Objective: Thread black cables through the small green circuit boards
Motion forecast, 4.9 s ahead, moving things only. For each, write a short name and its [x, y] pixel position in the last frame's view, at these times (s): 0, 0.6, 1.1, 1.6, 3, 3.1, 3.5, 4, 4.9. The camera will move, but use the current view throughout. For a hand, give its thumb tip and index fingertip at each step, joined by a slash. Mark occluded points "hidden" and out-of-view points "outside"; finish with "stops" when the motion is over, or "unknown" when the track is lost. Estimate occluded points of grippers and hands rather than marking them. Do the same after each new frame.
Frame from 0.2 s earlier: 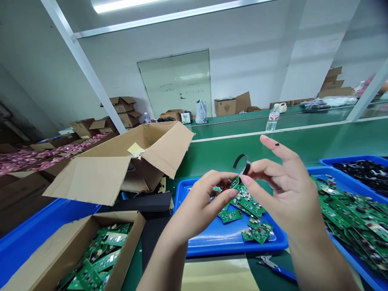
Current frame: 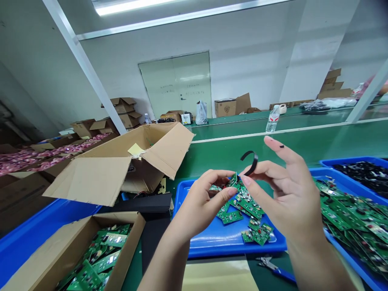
small green circuit board: [233, 181] [228, 178] [225, 178] [237, 184] [241, 188] [242, 189] [240, 190] [236, 183] [238, 183]
black foam strip: [253, 158] [248, 209] [272, 220] [271, 215] [254, 186] [255, 186] [254, 169] [282, 194] [280, 212]
left hand: [237, 189]/[236, 176] [225, 183]/[232, 169] [226, 182]/[231, 171] [245, 201]/[244, 174] [246, 201]/[253, 182] [247, 203]/[253, 193] [246, 201]/[249, 192] [226, 185]/[241, 179] [237, 191]/[245, 174]
right hand: [244, 177]/[263, 139] [268, 166]/[258, 140] [241, 185]/[233, 152] [240, 183]/[237, 148] [254, 176]/[286, 142] [254, 177]/[292, 148] [252, 182]/[297, 156] [256, 168]/[245, 147] [244, 189]/[228, 157]

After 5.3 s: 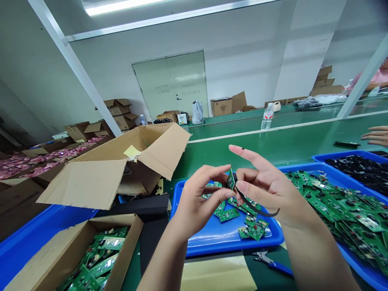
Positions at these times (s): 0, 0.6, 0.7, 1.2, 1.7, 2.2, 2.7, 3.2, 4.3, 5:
small green circuit board: [231, 180] [236, 181] [237, 181] [226, 185] [234, 188] [292, 207] hidden hidden hidden hidden
black foam strip: [258, 211] [256, 199] [258, 202] [240, 172] [250, 173] [324, 252] [365, 271] [322, 266] outside [294, 241]
left hand: [235, 195]/[235, 169] [243, 193]/[246, 168] [243, 192]/[249, 172] [229, 174]/[237, 182] [240, 185]/[233, 202] [298, 211]/[302, 215] [349, 226]/[351, 216] [345, 230]/[337, 234] [291, 228]/[293, 223] [236, 213]/[233, 203]
right hand: [235, 183]/[228, 148] [238, 182]/[231, 148] [238, 182]/[230, 148] [233, 182]/[241, 141] [244, 183]/[247, 139] [320, 245]/[318, 208] [361, 251]/[352, 216] [317, 248]/[304, 233] [342, 274]/[319, 247] [297, 256]/[282, 240]

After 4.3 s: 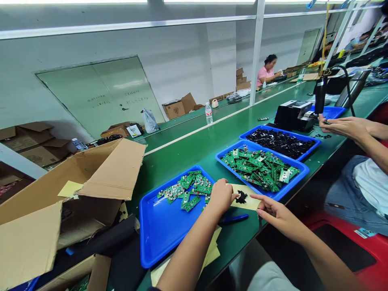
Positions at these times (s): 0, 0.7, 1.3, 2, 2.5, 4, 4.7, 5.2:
black foam strip: [259, 218] [227, 203] [194, 188] [172, 176] [171, 174] [174, 181] stops
small green circuit board: hidden [196, 202] [176, 179] [160, 180] [151, 178] [169, 184] [169, 183] [173, 184]
left hand: [233, 195]/[235, 191] [199, 204]/[196, 197] [186, 184]/[182, 180] [171, 182]/[162, 187] [161, 176]/[159, 179] [171, 183]/[173, 189] [169, 178]/[171, 191] [173, 182]/[173, 196]
right hand: [254, 208]/[246, 199] [233, 212]/[228, 207] [197, 177]/[188, 173] [176, 172]/[162, 164] [170, 173]/[170, 175] [177, 182]/[179, 189] [178, 180]/[180, 185] [179, 177]/[176, 181]

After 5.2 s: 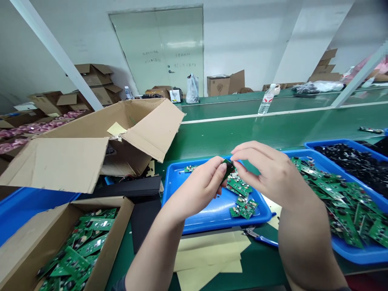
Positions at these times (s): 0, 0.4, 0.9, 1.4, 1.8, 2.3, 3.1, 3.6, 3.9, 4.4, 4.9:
black foam strip: [231, 162] [224, 142] [243, 148] [225, 159] [232, 165] [226, 164] [231, 165] [238, 164] [240, 162] [246, 164] [238, 155]
small green circuit board: [227, 168] [221, 159] [228, 159] [221, 152] [225, 154] [216, 155] [227, 165] [232, 166] [235, 167] [238, 174] [228, 167]
left hand: [228, 165]/[223, 183] [223, 159]/[230, 169] [227, 167]/[233, 151] [222, 162]/[225, 147] [226, 162]/[230, 143] [216, 159]/[222, 143] [232, 183]/[238, 150] [231, 182]/[248, 152] [233, 184]/[252, 156] [239, 188]/[255, 171] [229, 183]/[238, 160]
right hand: [238, 162]/[230, 166] [245, 154]/[239, 144] [240, 157]/[239, 164] [239, 179]/[231, 180] [231, 166]/[229, 168] [230, 169]/[227, 172] [229, 174]/[243, 186] [238, 163]/[239, 174] [242, 159]/[240, 166] [251, 165]/[244, 162] [251, 162]/[261, 126]

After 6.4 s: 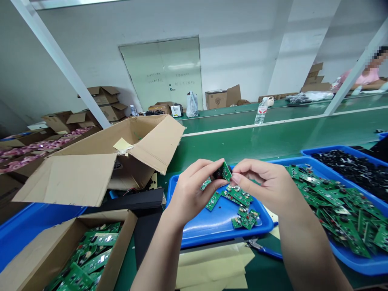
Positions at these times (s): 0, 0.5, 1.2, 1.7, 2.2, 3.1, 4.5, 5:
small green circuit board: [224, 171] [223, 176] [233, 181] [281, 168] hidden hidden hidden hidden
yellow backing sheet with black strips: [213, 259] [213, 259] [213, 259] [213, 259] [213, 259] [226, 278] [222, 278] [216, 266]
black foam strip: hidden hidden hidden hidden hidden [211, 270] [205, 274] [273, 269]
left hand: [227, 183]/[230, 163] [227, 175]/[230, 184] [243, 174]/[243, 170] [211, 221]/[208, 200] [179, 271]/[173, 251] [187, 287]/[180, 259] [184, 278]/[186, 264] [171, 263]/[181, 256]
right hand: [232, 176]/[231, 183] [228, 169]/[232, 174] [228, 162]/[225, 167] [283, 162]/[281, 159] [325, 182]/[322, 183] [196, 290]/[188, 283] [200, 272]/[204, 282] unknown

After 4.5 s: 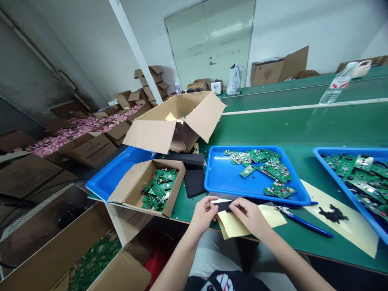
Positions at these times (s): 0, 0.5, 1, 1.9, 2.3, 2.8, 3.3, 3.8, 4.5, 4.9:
yellow backing sheet with black strips: [246, 217] [240, 211] [242, 206] stops
black foam strip: [233, 209] [295, 219] outside [310, 156] [279, 132] [273, 132] [276, 135] [274, 133] [266, 133] [266, 132]
small green circuit board: hidden hidden hidden [253, 128] [261, 133] [250, 132] [252, 143] [253, 140] [256, 142] [256, 143]
left hand: [218, 206]/[219, 201] [207, 197]/[214, 196] [219, 184]/[219, 182] [258, 132]/[256, 138] [260, 138]/[260, 138] [247, 133]/[256, 130] [271, 142]/[255, 140] [267, 136]/[257, 136] [264, 135]/[276, 132] [263, 134]/[276, 132]

